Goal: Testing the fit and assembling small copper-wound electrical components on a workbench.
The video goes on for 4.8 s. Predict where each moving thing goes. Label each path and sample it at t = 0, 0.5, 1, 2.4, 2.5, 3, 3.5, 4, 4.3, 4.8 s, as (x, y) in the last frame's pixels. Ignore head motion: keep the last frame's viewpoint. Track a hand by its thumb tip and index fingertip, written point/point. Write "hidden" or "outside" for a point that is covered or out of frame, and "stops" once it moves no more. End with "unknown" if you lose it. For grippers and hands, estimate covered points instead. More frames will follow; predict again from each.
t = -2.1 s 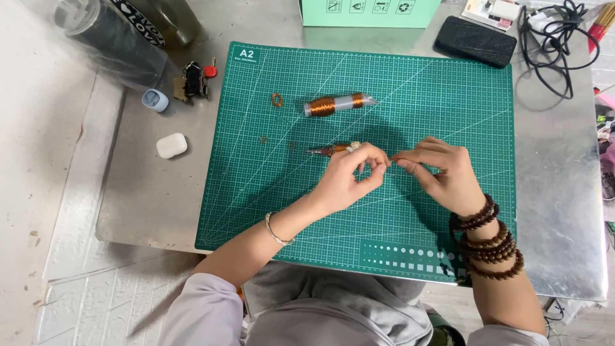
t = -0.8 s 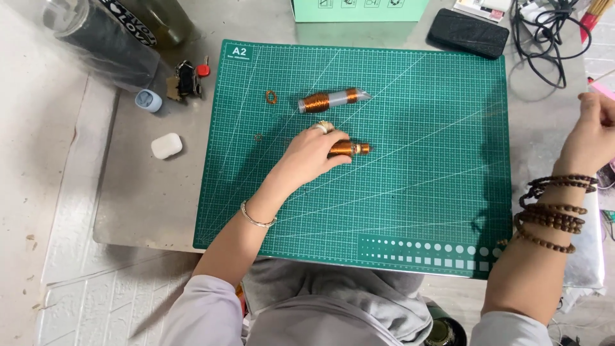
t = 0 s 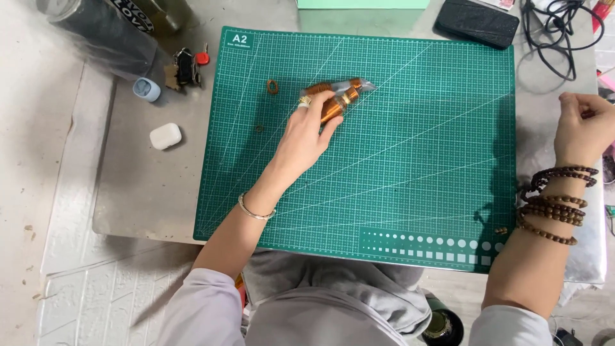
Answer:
copper-wound spool with brass collar and pointed tip: (332, 108) (331, 115) (349, 132) (356, 138) (356, 138) (331, 117) (346, 136) (341, 137) stops
thin copper wire strand: (456, 102) (456, 103) hidden hidden hidden (383, 113) (382, 127) (374, 140) (372, 139) (367, 145)
left hand: (340, 120)/(334, 97) (344, 124)/(338, 97) (359, 140)/(354, 124) (368, 141)/(367, 130) (367, 140)/(368, 128) (339, 116)/(348, 114) (359, 144)/(349, 126) (373, 147)/(377, 137) (364, 143)/(369, 138) (359, 142)/(360, 150)
right hand: (568, 91)/(563, 99) (581, 92)/(579, 96) (399, 127)/(388, 106) (369, 144)/(368, 151) (371, 141)/(370, 149) (417, 117)/(412, 120) (399, 124)/(401, 123) (371, 145)/(372, 142) (378, 143)/(378, 140) (373, 148)/(368, 146)

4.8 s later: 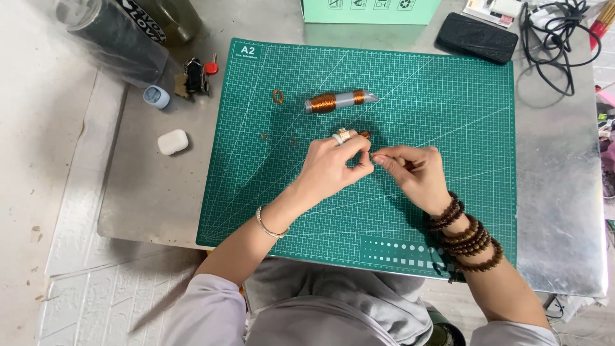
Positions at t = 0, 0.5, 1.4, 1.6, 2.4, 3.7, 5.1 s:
thin copper wire strand: (372, 155) (366, 132) (379, 151) (385, 142) (374, 110) (386, 157) (381, 157)
left hand: (364, 152)/(365, 159) (313, 113)/(317, 119) (366, 152)/(369, 155) (361, 148)/(367, 149) (288, 100)/(293, 108) (381, 163)/(388, 150) (373, 157)/(376, 158)
right hand: (378, 158)/(373, 156) (405, 141)/(403, 140) (390, 148)/(386, 149) (408, 137)/(404, 140) (450, 116)/(449, 117) (385, 157)/(382, 160) (380, 162)/(379, 165)

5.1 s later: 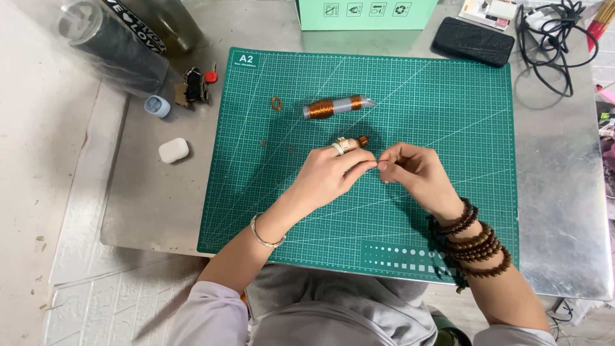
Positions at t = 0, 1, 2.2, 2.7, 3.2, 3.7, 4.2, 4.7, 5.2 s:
thin copper wire strand: (378, 162) (375, 162) (384, 162) (382, 143) (379, 140) (387, 123) (366, 160) (390, 134) (407, 114)
left hand: (370, 162)/(373, 163) (368, 159)/(370, 160) (365, 156)/(371, 163) (335, 131)/(339, 140) (330, 125)/(333, 133) (303, 113)/(305, 115) (363, 153)/(363, 156) (328, 133)/(330, 130) (297, 110)/(299, 116)
right hand: (377, 166)/(376, 169) (376, 162)/(371, 163) (408, 162)/(405, 165) (430, 146)/(429, 148) (430, 145)/(430, 150) (469, 128)/(469, 133) (370, 167)/(362, 170) (460, 127)/(450, 144) (544, 98)/(526, 113)

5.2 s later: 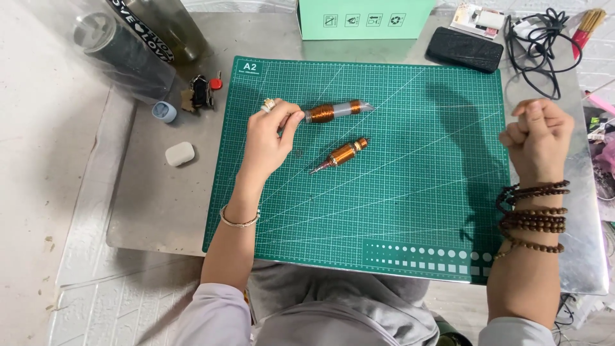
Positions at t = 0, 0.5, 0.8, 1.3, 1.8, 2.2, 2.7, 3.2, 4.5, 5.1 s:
thin copper wire strand: (404, 116) (376, 153) (372, 157) (367, 165) (377, 165) (378, 165) (372, 163) (375, 173) (377, 164) (372, 159)
left hand: (300, 112)/(302, 118) (361, 150)/(362, 152) (362, 159)/(366, 161) (366, 159)/(371, 153) (369, 171)/(372, 178) (371, 172)/(377, 179) (368, 162)/(375, 156) (370, 174)/(376, 175) (369, 167)/(372, 168) (363, 159)/(367, 158)
right hand: (530, 100)/(515, 114) (390, 150)/(387, 129) (382, 157)/(374, 158) (365, 171)/(354, 170) (388, 158)/(381, 155) (391, 156)/(381, 150) (376, 171)/(367, 172) (381, 166)/(372, 172) (384, 161)/(378, 159) (381, 160)/(375, 162)

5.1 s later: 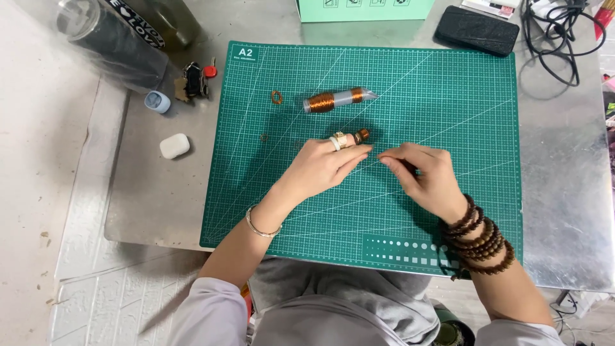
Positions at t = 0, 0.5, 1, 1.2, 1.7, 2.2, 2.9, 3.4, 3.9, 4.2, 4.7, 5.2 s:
thin copper wire strand: (375, 154) (373, 151) (378, 161) (373, 154) (375, 161) (376, 159) (372, 154) (378, 165) (375, 152) (380, 166) (376, 157) (380, 166)
left hand: (364, 153)/(369, 152) (364, 156)/(372, 151) (377, 170)/(384, 167) (369, 159)/(376, 155) (373, 172)/(383, 167) (371, 164)/(371, 164) (369, 161)/(379, 159) (375, 171)/(377, 170) (367, 156)/(374, 153) (377, 174)/(385, 176) (366, 158)/(377, 154) (378, 174)/(388, 174)
right hand: (384, 155)/(378, 157) (377, 161)/(370, 162) (383, 153)/(373, 155) (375, 163)/(366, 164) (378, 158)/(371, 161) (388, 155)/(382, 156) (373, 167)/(360, 166) (387, 159)/(381, 162) (383, 157)/(375, 164) (384, 156)/(376, 164) (378, 164)/(375, 172) (384, 156)/(377, 164)

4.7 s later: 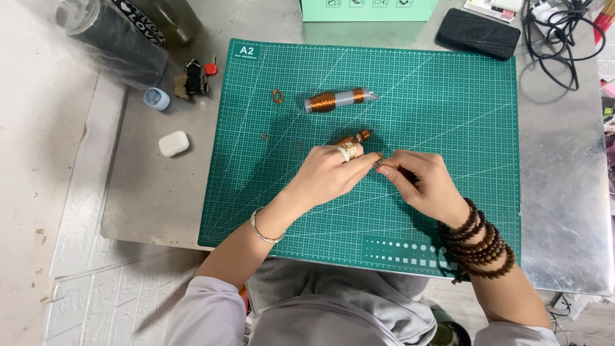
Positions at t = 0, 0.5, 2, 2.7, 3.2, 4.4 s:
left hand: (368, 159)/(379, 156) (380, 176)/(390, 175) (370, 163)/(380, 161) (378, 166)/(384, 171) (375, 157)/(387, 160) (369, 171)/(379, 173)
right hand: (380, 165)/(377, 173) (387, 158)/(379, 166) (386, 160)/(382, 169) (386, 159)/(377, 168) (374, 172)/(370, 185) (371, 174)/(369, 163)

